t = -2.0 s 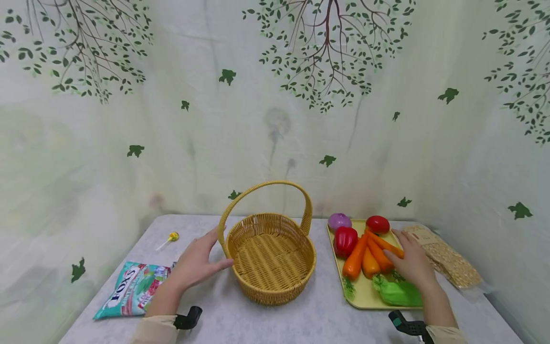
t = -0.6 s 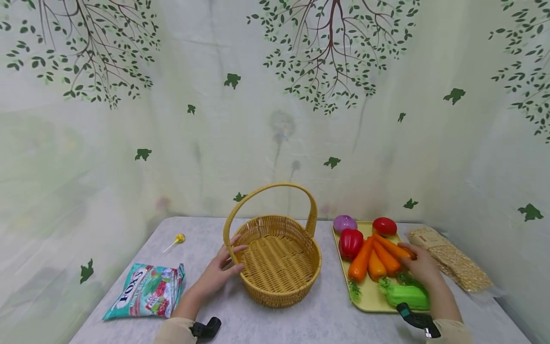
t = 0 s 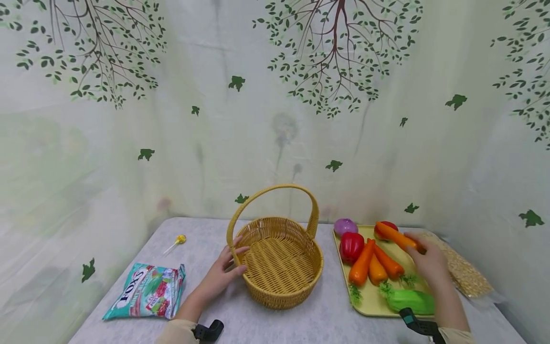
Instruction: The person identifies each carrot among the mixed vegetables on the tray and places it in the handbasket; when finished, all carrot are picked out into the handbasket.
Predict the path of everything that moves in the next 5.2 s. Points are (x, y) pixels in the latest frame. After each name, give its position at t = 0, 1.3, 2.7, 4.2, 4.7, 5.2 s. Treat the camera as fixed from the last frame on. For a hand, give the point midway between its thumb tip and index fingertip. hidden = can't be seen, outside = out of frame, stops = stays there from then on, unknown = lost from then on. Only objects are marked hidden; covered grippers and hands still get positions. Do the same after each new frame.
orange carrot with green top: (399, 238) (311, 245) (262, 263) (262, 269) stops
right hand: (397, 238) (313, 247) (258, 264) (278, 245) (316, 238) (358, 235)

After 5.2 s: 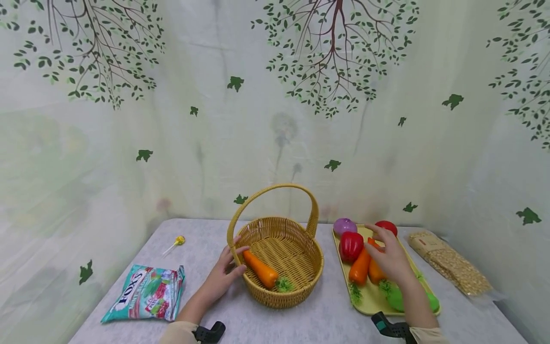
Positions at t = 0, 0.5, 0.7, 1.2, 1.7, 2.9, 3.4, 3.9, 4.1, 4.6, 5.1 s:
orange carrot with green top: (376, 247) (376, 247) (376, 247) (388, 258) (391, 259) (394, 251) (396, 241) (379, 234) (368, 233) (342, 241) (312, 247)
right hand: (357, 234) (372, 248) (375, 253) (381, 260) (384, 263) (393, 254) (395, 241) (378, 232) (367, 233) (342, 240) (315, 246)

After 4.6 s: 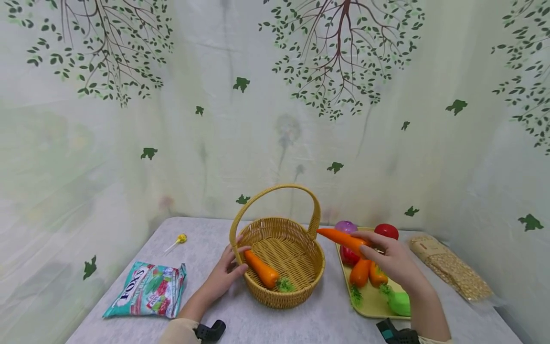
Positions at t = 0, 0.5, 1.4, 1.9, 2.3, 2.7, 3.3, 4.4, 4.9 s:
orange carrot with green top: (346, 241) (316, 247) (282, 256) (271, 261) stops
right hand: (345, 242) (317, 247) (279, 257) (267, 262) (266, 265) (267, 262) (275, 246) (344, 237) (360, 250)

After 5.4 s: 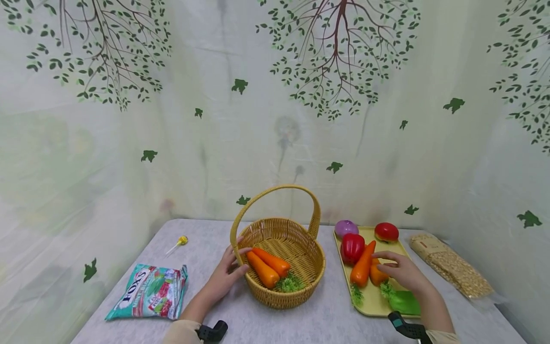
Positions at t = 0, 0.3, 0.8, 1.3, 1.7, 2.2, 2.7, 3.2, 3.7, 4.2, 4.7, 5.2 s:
light orange carrot with green top: (377, 270) (376, 272) (376, 271) (379, 267) (381, 258) (380, 246) (366, 243) (350, 244) (328, 255) (311, 247) (290, 247) (284, 250)
right hand: (366, 261) (364, 267) (363, 271) (366, 269) (371, 263) (369, 251) (364, 244) (348, 252) (328, 258) (310, 253) (287, 250) (280, 247)

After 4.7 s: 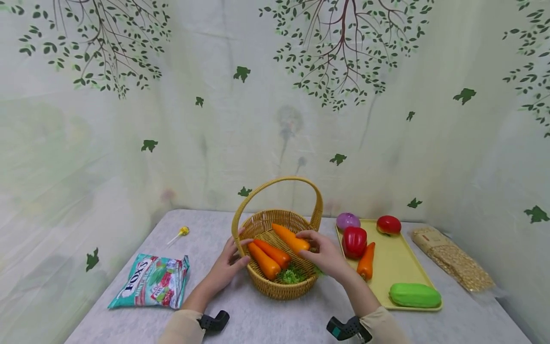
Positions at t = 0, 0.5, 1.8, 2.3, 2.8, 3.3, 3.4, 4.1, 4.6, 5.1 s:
right hand: (289, 243) (282, 240) (286, 234) (294, 237) (321, 234) (343, 245) (346, 247) (354, 260) (352, 265) (353, 266)

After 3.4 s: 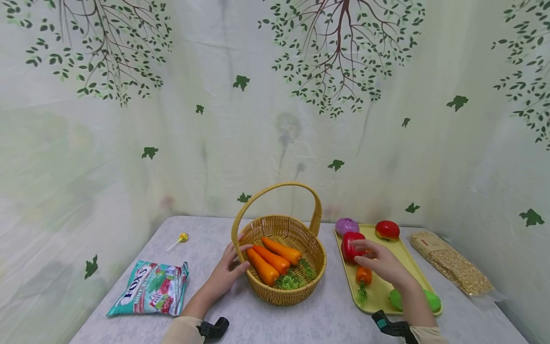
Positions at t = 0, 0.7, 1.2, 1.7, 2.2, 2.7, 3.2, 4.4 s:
orange carrot with green top: (364, 270) (364, 270) (366, 266) (366, 266) (370, 262) (373, 253) (366, 248) (328, 245)
right hand: (345, 252) (353, 265) (352, 270) (352, 271) (355, 267) (358, 257) (355, 253) (323, 257)

